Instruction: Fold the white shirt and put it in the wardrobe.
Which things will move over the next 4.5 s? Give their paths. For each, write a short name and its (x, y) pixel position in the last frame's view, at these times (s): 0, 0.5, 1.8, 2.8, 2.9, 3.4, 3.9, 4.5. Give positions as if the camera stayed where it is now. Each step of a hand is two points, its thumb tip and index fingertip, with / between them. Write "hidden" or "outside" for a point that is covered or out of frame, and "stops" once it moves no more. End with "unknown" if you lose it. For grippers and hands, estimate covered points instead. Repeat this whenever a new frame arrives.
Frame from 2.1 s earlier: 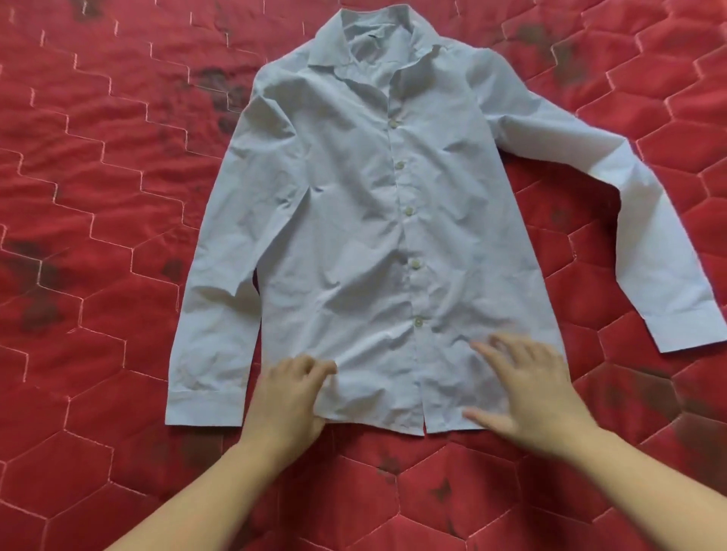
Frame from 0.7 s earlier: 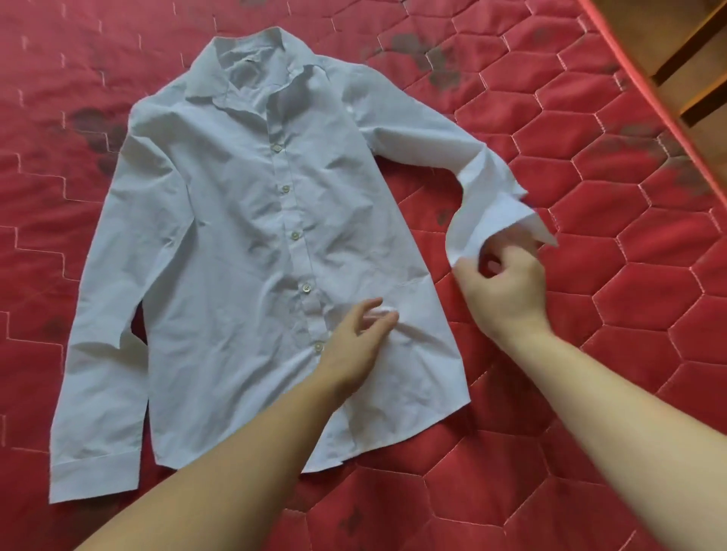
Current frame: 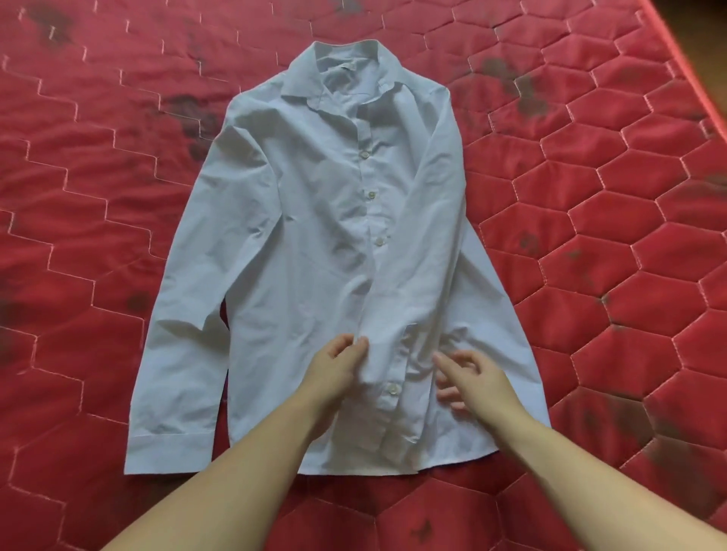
white button-up shirt: (363, 261) (359, 249) (383, 227) (377, 244) (377, 244) (357, 255) (377, 253) (386, 241)
left hand: (370, 344)/(381, 347) (361, 351)/(359, 361) (417, 269)/(415, 275) (290, 354)/(287, 336) (221, 359)/(217, 333) (174, 384)/(174, 360) (271, 291)/(280, 294) (313, 256)/(319, 255)
right hand: (429, 353)/(436, 360) (456, 219)/(427, 229) (500, 152)/(525, 150) (406, 400)/(374, 359) (402, 384)/(375, 357) (155, 444)/(182, 359) (404, 273)/(379, 271) (421, 364)/(456, 396)

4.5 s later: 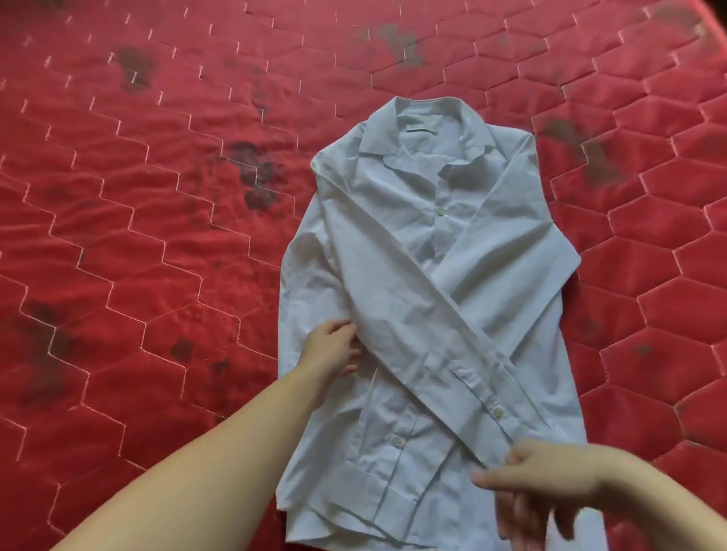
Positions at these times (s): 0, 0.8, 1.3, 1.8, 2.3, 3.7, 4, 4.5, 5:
white button-up shirt: (432, 312) (412, 290) (414, 280) (418, 276) (402, 309) (410, 338) stops
left hand: (356, 325)/(362, 322) (249, 230)/(267, 234) (349, 234)/(345, 208) (345, 239)/(340, 217) (348, 224)/(339, 208) (350, 309)/(349, 301) (297, 261)/(297, 264) (238, 262)/(255, 277) (263, 222)/(272, 239)
right hand: (467, 482)/(502, 518) (346, 180)/(342, 201) (387, 157)/(387, 164) (424, 131)/(432, 124) (425, 234)/(421, 220) (460, 290)/(445, 290) (456, 296)/(450, 292) (458, 291)/(457, 287) (458, 290)/(456, 287)

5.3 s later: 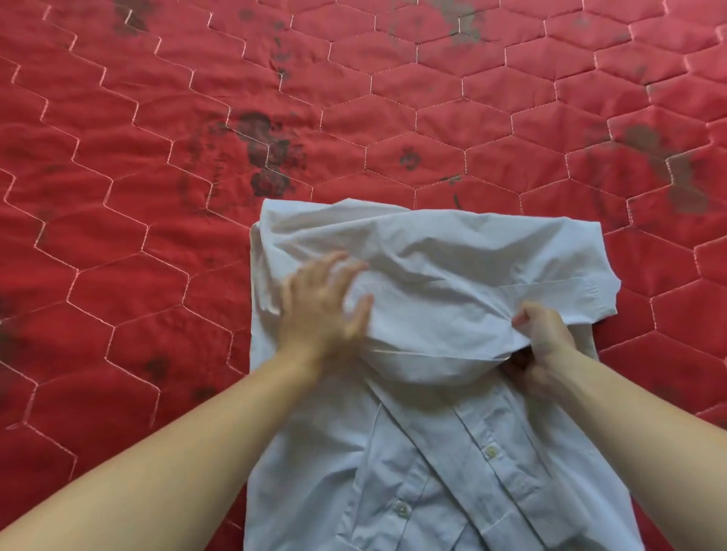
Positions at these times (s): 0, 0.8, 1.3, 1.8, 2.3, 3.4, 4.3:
white button-up shirt: (432, 369) (442, 419) (435, 434) (445, 448) (434, 425) (429, 385) (432, 390)
left hand: (368, 294)/(361, 263) outside outside (333, 378)/(348, 361) (322, 353)/(268, 378) (355, 319)/(343, 292) (265, 411)/(241, 398)
right hand: (509, 330)/(504, 321) outside outside (476, 401)/(501, 411) (507, 373)/(563, 398) (467, 314)/(522, 327) (313, 456)/(321, 399)

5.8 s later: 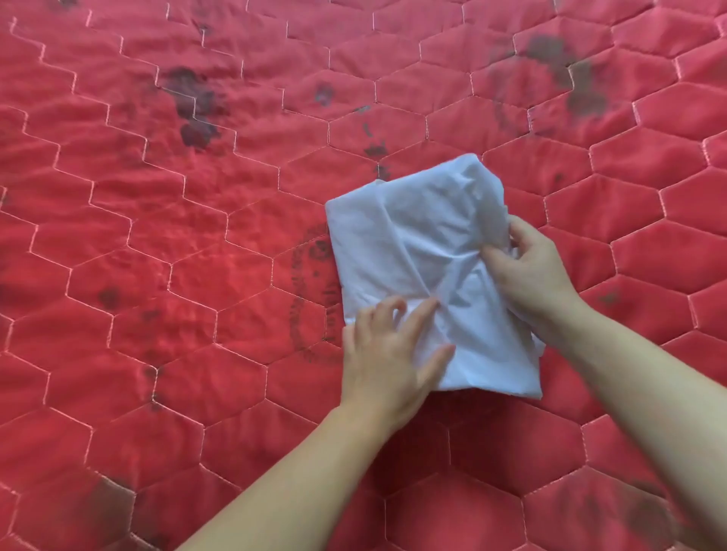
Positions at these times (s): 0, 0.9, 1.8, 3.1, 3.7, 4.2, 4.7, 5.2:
white button-up shirt: (432, 278) (430, 275) (443, 317) (448, 308) (461, 338) (446, 356) hidden hidden
left hand: (448, 344)/(432, 306) (389, 395)/(408, 324) (364, 275)/(362, 298) (374, 272)/(356, 304) (395, 298)/(382, 336) (372, 310)/(352, 348) unknown
right hand: (484, 252)/(472, 236) (492, 376)/(452, 311) (495, 340)/(473, 313) (451, 285)/(468, 230) (492, 307)/(522, 311) (501, 309)/(536, 345) unknown

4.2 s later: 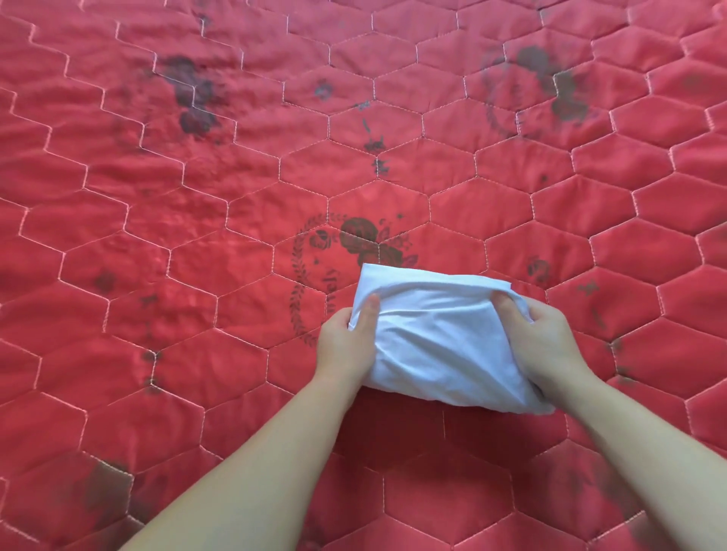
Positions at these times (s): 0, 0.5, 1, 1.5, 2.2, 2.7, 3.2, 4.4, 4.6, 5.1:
white button-up shirt: (443, 337) outside hidden hidden hidden hidden hidden hidden hidden hidden

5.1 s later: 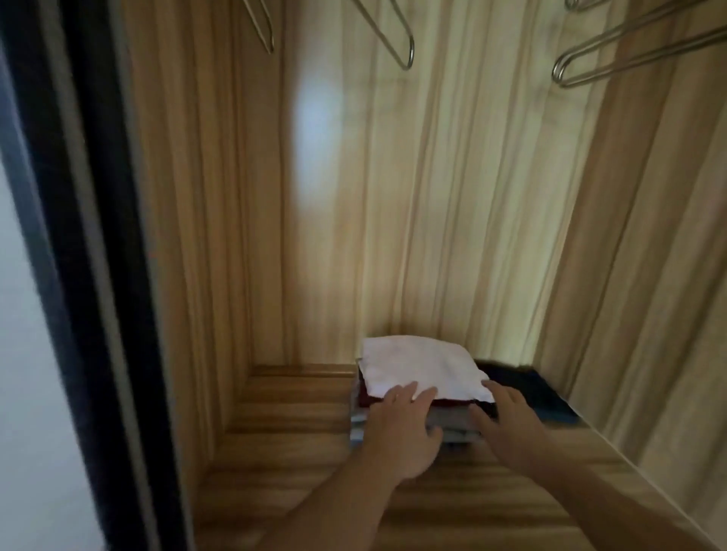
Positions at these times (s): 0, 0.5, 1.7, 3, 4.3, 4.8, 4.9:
paneled sliding wardrobe door: (34, 398) (34, 398) outside (75, 258) (391, 279) (481, 283) (500, 284)
left hand: (438, 421)/(433, 384) outside/(376, 492) outside outside (534, 505)/(605, 457) (691, 516)/outside (721, 522)/outside
right hand: (468, 402)/(480, 378) (416, 532)/(439, 456) outside/(5, 468) outside/(146, 523) (520, 512)/(604, 514) (655, 513)/(725, 523) (676, 514)/outside

